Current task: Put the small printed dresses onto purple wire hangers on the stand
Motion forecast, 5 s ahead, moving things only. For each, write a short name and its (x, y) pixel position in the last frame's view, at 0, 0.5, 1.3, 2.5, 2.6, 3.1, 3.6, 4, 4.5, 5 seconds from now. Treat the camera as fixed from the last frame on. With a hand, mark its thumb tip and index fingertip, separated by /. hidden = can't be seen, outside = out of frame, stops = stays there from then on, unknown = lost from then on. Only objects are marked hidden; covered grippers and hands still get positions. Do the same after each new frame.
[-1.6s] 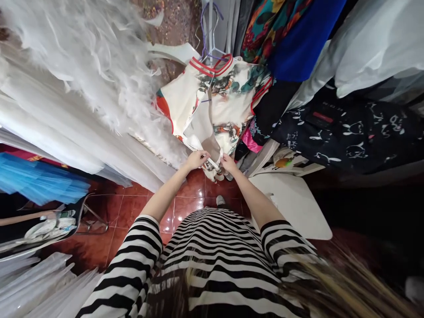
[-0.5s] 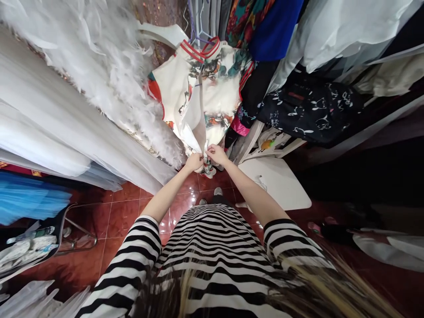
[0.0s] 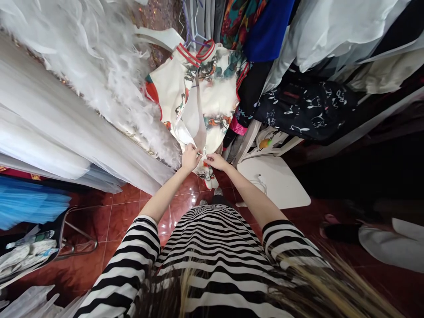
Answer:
white floral dress with red trim: (199, 106) (198, 105) (200, 103) (204, 101) (202, 103) (200, 102) (201, 101) (201, 101) (201, 99) (198, 96)
left hand: (201, 155)/(202, 155) (198, 155)/(200, 156) (203, 155)/(201, 158) (208, 146)/(209, 148) (205, 142)/(207, 145) (208, 137)/(210, 139) (199, 127)/(201, 130) (205, 120)/(207, 122) (199, 113)/(201, 116) (204, 107)/(204, 110)
right hand: (201, 162)/(207, 163) (196, 160)/(204, 162) (201, 160)/(209, 159) (210, 157)/(218, 155) (212, 160)/(219, 158) (206, 142)/(208, 144) (206, 149)/(216, 148) (204, 129)/(208, 130) (204, 134)/(212, 133) (201, 118)/(202, 118)

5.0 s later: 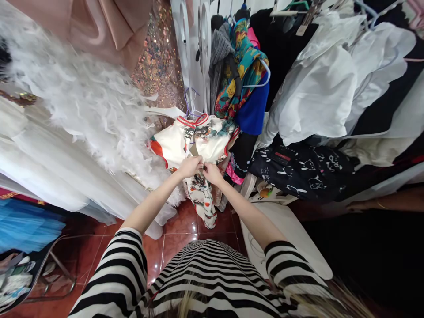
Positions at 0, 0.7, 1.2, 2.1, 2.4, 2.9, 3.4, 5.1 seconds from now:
left hand: (200, 165)/(200, 166) (194, 152)/(195, 153) (201, 148)/(200, 149) (193, 128)/(194, 130) (192, 124)/(194, 126) (193, 120)/(193, 122) (191, 124)/(192, 126) (159, 135)/(159, 140)
right hand: (198, 171)/(199, 171) (202, 178)/(203, 179) (199, 154)/(201, 155) (198, 158)/(203, 158) (198, 158)/(202, 158) (199, 160)/(202, 160) (206, 125)/(204, 118) (219, 125)/(223, 131)

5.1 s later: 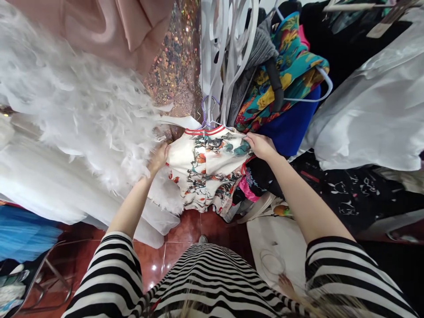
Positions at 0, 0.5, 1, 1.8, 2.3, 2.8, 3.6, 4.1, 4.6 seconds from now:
white floral dress with red trim: (207, 165) (207, 163) (207, 164) (208, 160) (208, 166) (204, 185) (184, 210) (184, 229) (217, 241)
purple wire hanger: (206, 125) (206, 125) (206, 125) (200, 117) (191, 132) (193, 163) (185, 166) (180, 178) (202, 175)
left hand: (170, 145)/(168, 151) (159, 152)/(160, 152) unknown
right hand: (241, 137)/(244, 144) (252, 138)/(251, 143) (256, 140)/(251, 143) (242, 123)/(239, 128) (233, 129)/(231, 134) (221, 147)/(219, 151) (200, 165)/(200, 170) (190, 170)/(181, 171) (202, 167)/(184, 162)

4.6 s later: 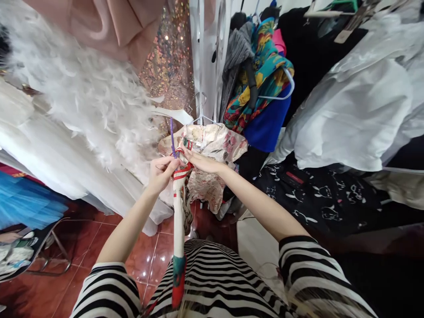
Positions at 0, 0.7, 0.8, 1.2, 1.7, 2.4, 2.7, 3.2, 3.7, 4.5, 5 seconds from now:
white floral dress with red trim: (180, 212) (233, 190) (229, 189) (216, 175) (210, 168) (206, 160) (201, 157) (202, 149) (200, 146) stops
purple wire hanger: (175, 157) (225, 155) (217, 150) (204, 141) (209, 134) (210, 130) (207, 127) (206, 116) (211, 113) (211, 111) (214, 110)
left hand: (181, 160)/(183, 168) (228, 164)/(231, 170) (218, 157)/(222, 162) (207, 149)/(207, 151) (190, 139)/(187, 137) (193, 136)/(192, 139) (190, 132)/(190, 132) (190, 121)/(187, 121) (196, 114)/(191, 115) (194, 113)/(198, 113) (205, 84)/(205, 79)
right hand: (178, 152)/(169, 149) (224, 140)/(207, 164) (222, 160)/(206, 158) (221, 153)/(221, 157) unknown

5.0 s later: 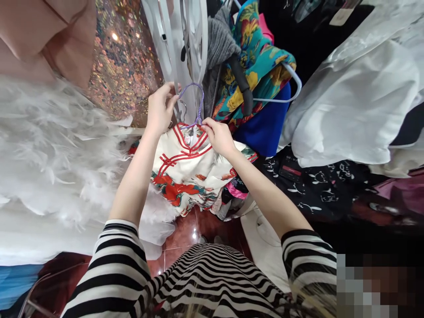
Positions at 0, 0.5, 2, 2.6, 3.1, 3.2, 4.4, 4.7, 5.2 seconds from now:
purple wire hanger: (198, 120) (198, 116) (187, 129) stops
left hand: (183, 94)/(180, 87) (183, 92)/(180, 91) (173, 136)/(173, 133) (163, 141)/(168, 141) (157, 150)/(156, 154) (155, 151)/(154, 155) (150, 155)/(148, 156) stops
right hand: (201, 126)/(197, 130) (201, 122)/(197, 127) (194, 137)/(192, 135) (206, 136)/(196, 132) (215, 141)/(210, 138) (215, 141)/(212, 140) (227, 148)/(219, 139) (229, 147)/(222, 143) (233, 149)/(224, 142)

